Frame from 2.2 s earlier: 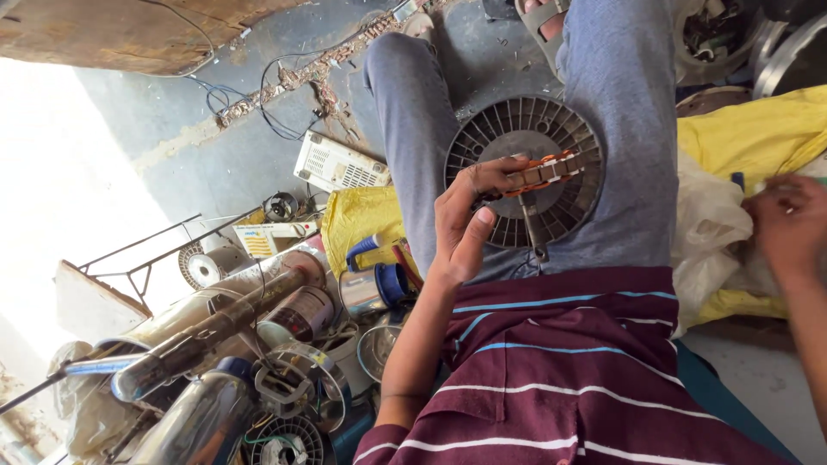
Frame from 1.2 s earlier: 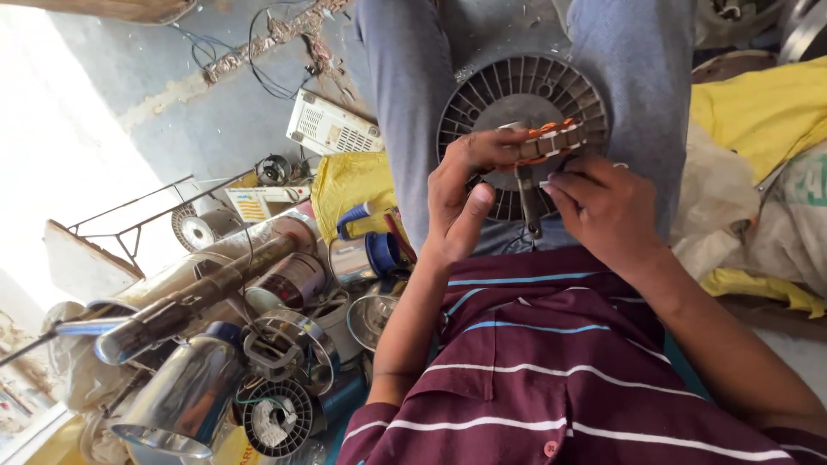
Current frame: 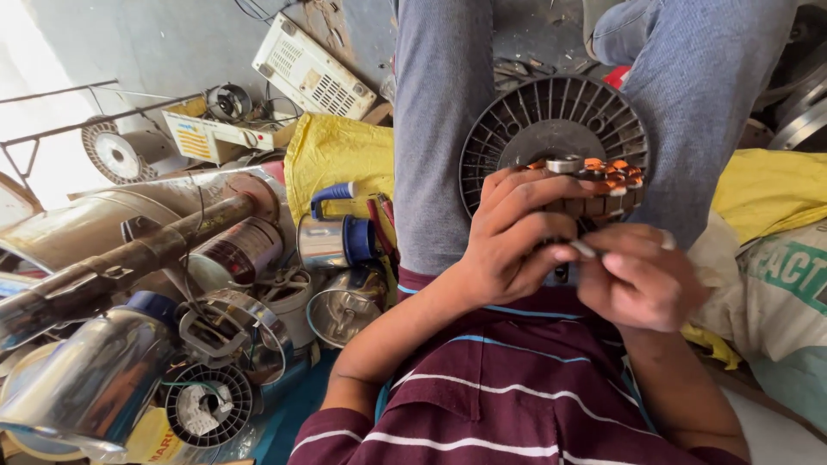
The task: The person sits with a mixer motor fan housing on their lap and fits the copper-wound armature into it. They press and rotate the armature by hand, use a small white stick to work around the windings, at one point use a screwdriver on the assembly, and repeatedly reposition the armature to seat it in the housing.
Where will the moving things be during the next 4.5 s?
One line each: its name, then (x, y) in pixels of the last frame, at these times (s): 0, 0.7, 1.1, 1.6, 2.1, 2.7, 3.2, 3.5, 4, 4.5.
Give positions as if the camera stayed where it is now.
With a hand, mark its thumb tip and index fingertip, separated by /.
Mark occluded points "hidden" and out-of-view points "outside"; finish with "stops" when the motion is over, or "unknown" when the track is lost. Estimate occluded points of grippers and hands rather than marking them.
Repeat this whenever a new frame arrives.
copper-wound armature with shaft: (581, 191) (576, 190) (574, 185) (571, 182) (561, 188) (556, 183) (545, 169) (544, 171) (559, 174) (570, 206)
small white insulation strip: (583, 248) (591, 227) (584, 217) (578, 205) (574, 215) (565, 218) (567, 211) (569, 207) (571, 199) (579, 223)
left hand: (581, 251)/(570, 226) (560, 221)/(563, 215) (553, 220)/(563, 211) (540, 217)/(566, 201) (565, 232)/(568, 181) (573, 225)/(530, 167) (579, 217)/(534, 173) (570, 212)/(547, 185) (574, 229)/(510, 179) (590, 242)/(552, 167)
right hand: (584, 244)/(624, 257) (605, 219)/(600, 230) (600, 210)/(595, 216) (586, 203)/(585, 204) (581, 207)/(578, 211) (582, 228)/(612, 207) (577, 218)/(605, 212) (584, 217)/(609, 217) (585, 226)/(617, 188) (583, 228)/(613, 185)

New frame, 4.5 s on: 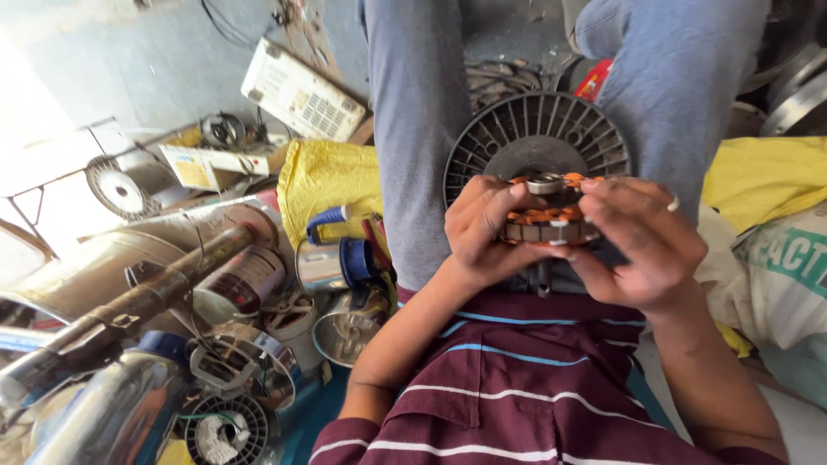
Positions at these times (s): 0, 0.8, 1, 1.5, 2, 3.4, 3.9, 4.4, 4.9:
copper-wound armature with shaft: (548, 217) (576, 208) (575, 208) (579, 204) (585, 203) (579, 205) (576, 203) (549, 206) (573, 199)
left hand: (572, 251)/(521, 185) (581, 245)/(568, 170) (574, 242)/(557, 175) (573, 242)/(549, 168) (583, 245)/(563, 170) (573, 243)/(547, 184) (581, 238)/(560, 180) (553, 251)/(547, 191) (560, 247)/(545, 189)
right hand: (565, 235)/(589, 193) (682, 249)/(694, 241) (739, 228)/(750, 222) (704, 251)/(717, 242) (696, 243)/(716, 240) (716, 224)/(721, 212) (696, 214)/(708, 214) (705, 218)/(708, 211) (719, 222)/(709, 213)

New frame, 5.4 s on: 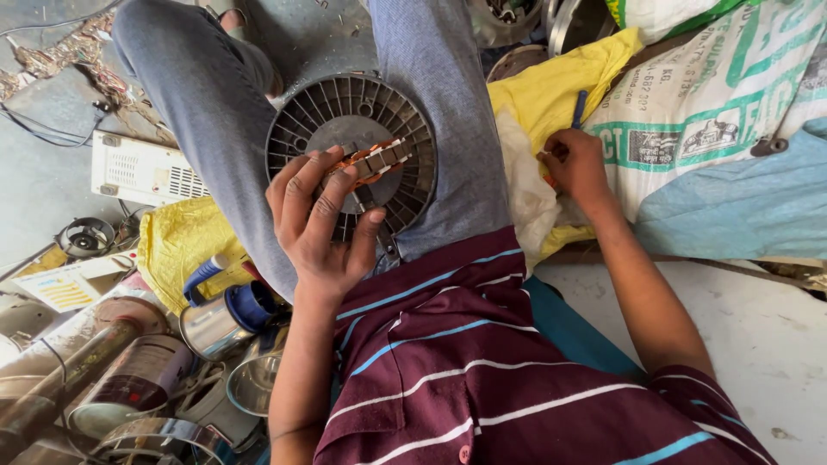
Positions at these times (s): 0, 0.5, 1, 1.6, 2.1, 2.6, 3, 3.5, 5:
copper-wound armature with shaft: (370, 165) (348, 169) (361, 172) (355, 168) (356, 166) (356, 163) (354, 163) (354, 165) (345, 161)
small white insulation strip: hidden (531, 142) (475, 158) (378, 185) (380, 186) (379, 183) (371, 180) (364, 180) (370, 185)
left hand: (386, 205)/(350, 168) (378, 224)/(349, 187) (393, 232)/(368, 209) (367, 194)/(351, 187) (360, 199)/(356, 185) (360, 200)/(356, 182) (355, 202)/(353, 178) (352, 201)/(354, 181) (376, 195)/(265, 141)
right hand: (542, 155)/(549, 142) (523, 150)/(532, 143) (393, 220)/(425, 214) (383, 174)/(386, 183) (381, 186)/(384, 184) (380, 173)/(386, 178) (373, 168)/(376, 175) (370, 170)/(369, 176) (399, 192)/(441, 132)

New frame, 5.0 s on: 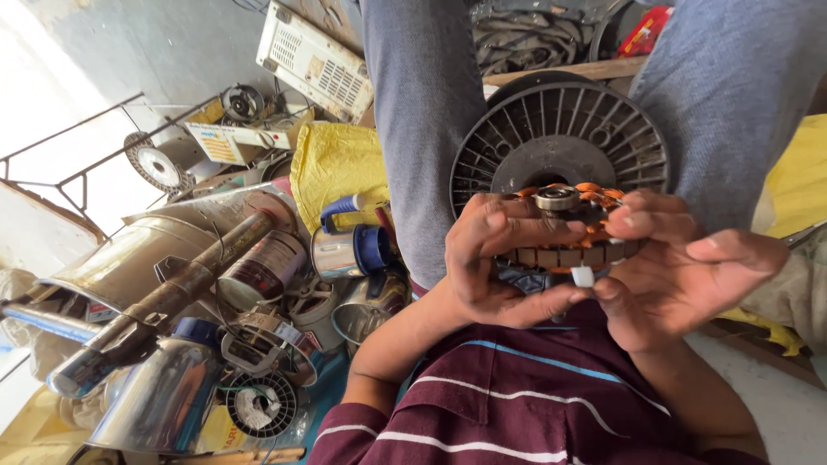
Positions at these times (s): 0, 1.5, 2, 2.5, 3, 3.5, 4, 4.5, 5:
copper-wound armature with shaft: (563, 230) (610, 242) (568, 250) (607, 248) (601, 246) (569, 251) (564, 242) (554, 214) (558, 207)
small white insulation strip: hidden hidden hidden hidden hidden hidden (567, 291) (585, 241) (584, 240)
left hand: (585, 292)/(506, 214) (591, 271)/(539, 226) (561, 278)/(539, 251) (613, 306)/(603, 246) (602, 302)/(582, 235) (548, 305)/(538, 248) (568, 310)/(555, 272) (546, 240)/(539, 241) (548, 238)/(551, 239)
right hand: (599, 275)/(702, 242) (790, 278)/outside (747, 222)/(769, 212) (755, 226)/(768, 218) (798, 220)/(811, 205) (787, 207)/(785, 211) (563, 291)/(617, 281) (599, 233)/(604, 253) (602, 233)/(599, 247)

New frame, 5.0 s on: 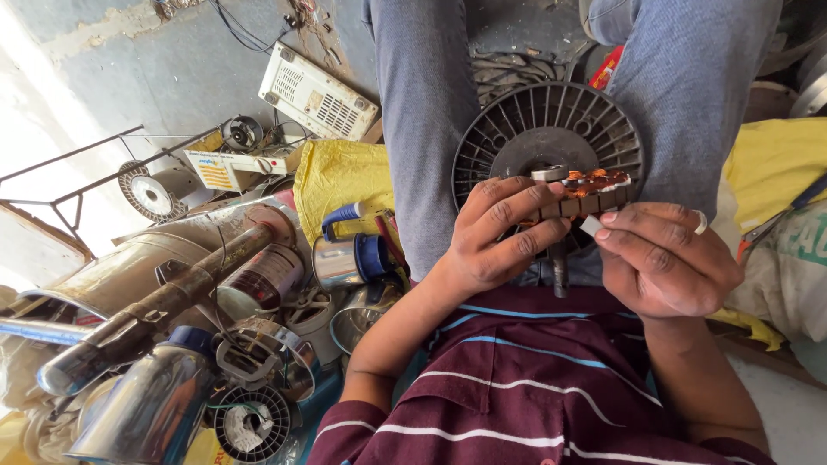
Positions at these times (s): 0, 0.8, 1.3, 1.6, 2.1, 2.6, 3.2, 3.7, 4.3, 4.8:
copper-wound armature with shaft: (569, 196) (570, 196) (570, 197) (569, 197) (567, 198) (565, 197) (567, 196) (566, 187) (573, 194) (554, 156)
small white insulation strip: (591, 226) (584, 220) (589, 226) (584, 224) (623, 231) (618, 227) (613, 221) (627, 231) (618, 203) (601, 172)
left hand: (560, 226)/(565, 220) (538, 233)/(567, 213) (541, 229)/(568, 218) (541, 238)/(567, 221) (536, 232)/(566, 219) (540, 230)/(564, 217) (542, 231)/(568, 217) (569, 258)/(580, 250) (608, 238)/(600, 171) (544, 165)/(541, 150)
right hand: (606, 220)/(604, 230) (589, 212)/(598, 220) (599, 219)/(604, 227) (595, 219)/(601, 225) (610, 226)/(630, 219) (625, 220)/(630, 214) (603, 219)/(608, 223) (631, 228)/(642, 221) (632, 202)/(646, 192) (599, 164)/(612, 162)

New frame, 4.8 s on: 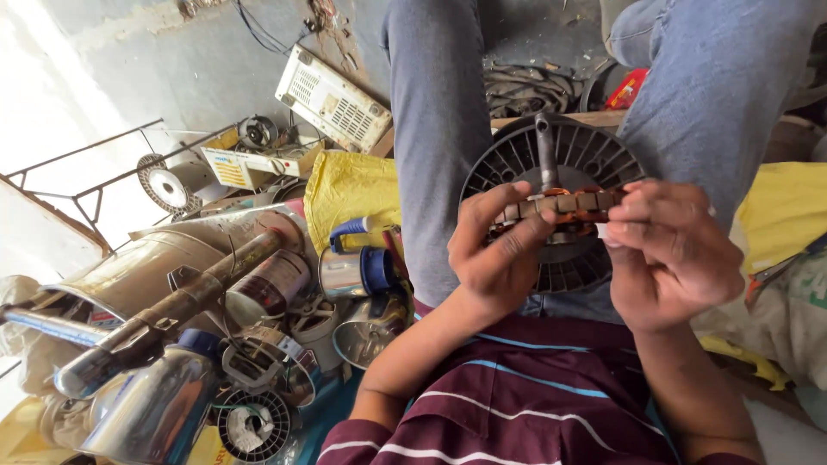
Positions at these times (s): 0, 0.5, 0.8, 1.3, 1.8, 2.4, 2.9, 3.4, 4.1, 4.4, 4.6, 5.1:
copper-wound armature with shaft: (558, 212) (563, 198) (556, 201) (556, 198) (551, 201) (533, 194) (539, 199) (540, 225) (557, 215) (565, 202) (570, 207) (586, 221)
small white insulation strip: (603, 232) (587, 222) (582, 226) (576, 215) (568, 209) (563, 212) (552, 207) (554, 233) (569, 219) hidden hidden hidden
left hand: (548, 219)/(545, 209) (541, 232)/(562, 206) (535, 234)/(558, 205) (535, 231)/(558, 204) (530, 235)/(556, 204) (540, 222)/(516, 147) (550, 217)/(500, 130) (549, 212)/(466, 148) (571, 237)/(515, 159) (556, 222)/(515, 173) (547, 206)/(508, 159) (527, 269)/(514, 256)
right hand: (603, 225)/(616, 223) (603, 218)/(603, 221) (594, 225)/(596, 221) (584, 222)/(591, 210) (586, 213)/(577, 203) (572, 215)/(574, 205) (578, 223)/(604, 185) (599, 281)/(668, 228) (599, 253)/(645, 188) outside (779, 277)/(791, 261) (811, 264)/(816, 270)

